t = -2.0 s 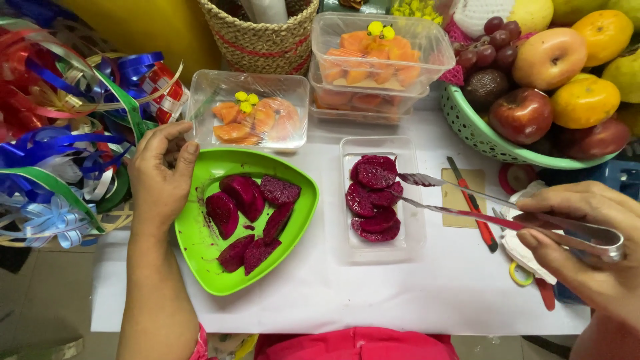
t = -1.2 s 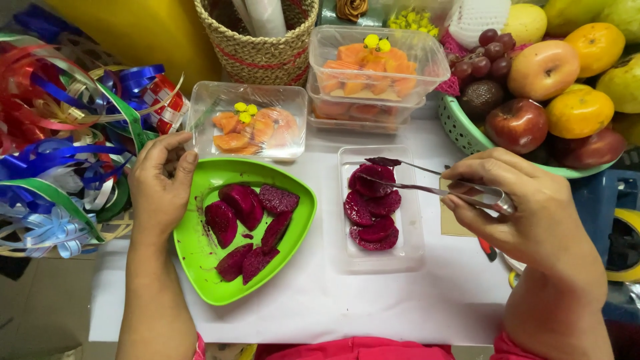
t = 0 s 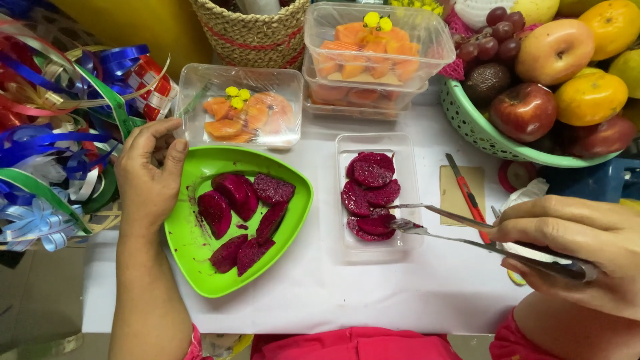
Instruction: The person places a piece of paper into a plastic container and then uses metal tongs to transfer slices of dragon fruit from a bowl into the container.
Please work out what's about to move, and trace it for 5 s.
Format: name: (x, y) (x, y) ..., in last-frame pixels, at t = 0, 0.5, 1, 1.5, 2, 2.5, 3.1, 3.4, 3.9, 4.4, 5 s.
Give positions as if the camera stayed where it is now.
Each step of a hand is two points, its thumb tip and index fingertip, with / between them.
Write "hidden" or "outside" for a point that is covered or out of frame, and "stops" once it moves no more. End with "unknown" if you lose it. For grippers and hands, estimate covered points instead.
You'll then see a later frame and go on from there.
metal tongs: (490, 237) (500, 230) (440, 235) (336, 232) (464, 203) (457, 197) (475, 226) (486, 227) (340, 233) (306, 252) (402, 172)
right hand: (506, 265)/(493, 234) (517, 261)/(507, 228) (463, 269)/(458, 232) (362, 270)/(352, 239) (493, 240)/(504, 198) (476, 223)/(471, 190) (497, 256)/(483, 216) (514, 261)/(500, 219) (368, 258)/(361, 229) (332, 272)/(325, 244) (434, 188)/(439, 157)

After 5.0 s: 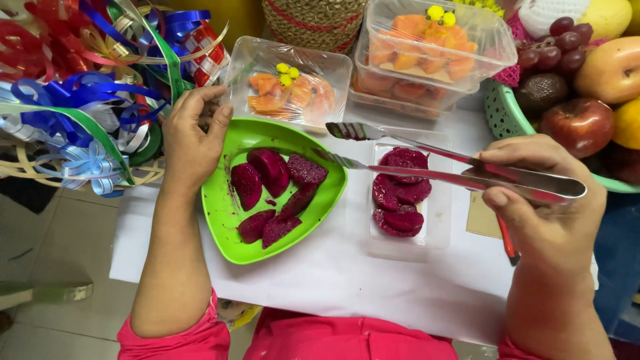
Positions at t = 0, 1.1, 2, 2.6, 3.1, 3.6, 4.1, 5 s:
metal tongs: (452, 167) (375, 159) (396, 182) (364, 194) (360, 192) (368, 160) (366, 176) (340, 198)
dragon fruit slice: (297, 202) (297, 202) (287, 203) (284, 204) (284, 201) stops
right hand: (485, 186)/(493, 157) (404, 171)/(405, 151) (427, 199)/(415, 170) (392, 207)/(371, 195) (377, 217)/(360, 188) (391, 182)/(383, 149) (396, 187)/(374, 166) (371, 208)/(349, 193)

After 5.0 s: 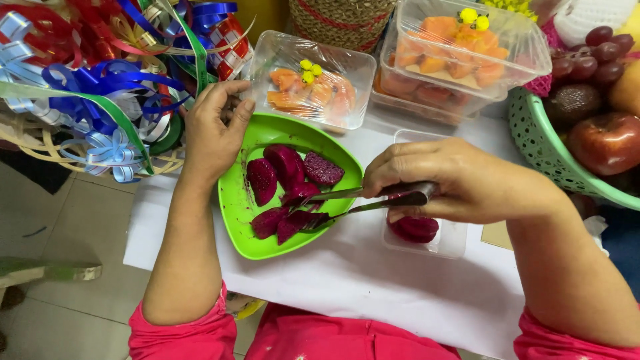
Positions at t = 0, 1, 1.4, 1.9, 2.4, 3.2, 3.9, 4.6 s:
metal tongs: (362, 201) (371, 190) (373, 191) (362, 198) (353, 175) (420, 162) (524, 214) (528, 215)
dragon fruit slice: (297, 224) (297, 217) (296, 221) (298, 221) (291, 210) (340, 199) (427, 203) (427, 201)
right hand: (393, 213)/(371, 196) (408, 197)/(396, 173) (408, 202)/(388, 179) (387, 213)/(363, 189) (373, 174)/(367, 154) (468, 139)/(458, 133) (574, 211)/(564, 204) (580, 212)/(566, 204)

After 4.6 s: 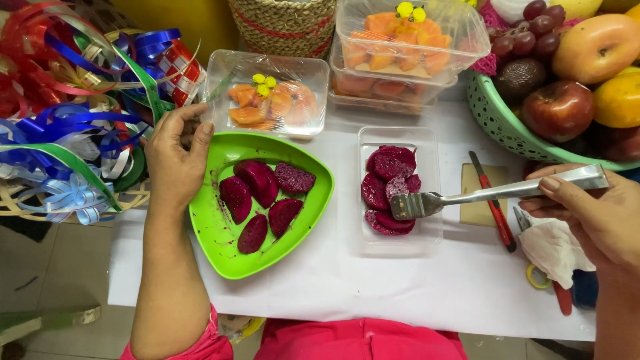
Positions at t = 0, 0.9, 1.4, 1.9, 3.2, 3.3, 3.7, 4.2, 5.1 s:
metal tongs: (498, 192) (508, 196) (536, 184) (515, 214) (511, 186) (511, 192) (501, 199) (497, 190) (493, 185)
right hand: (544, 181)/(531, 176) (555, 177)/(543, 179) (590, 166)/(581, 163) (522, 227)/(526, 201) (536, 178)/(536, 167) (526, 187)/(532, 176) (514, 197)/(521, 183) (537, 175)/(531, 170) (538, 168)/(526, 169)

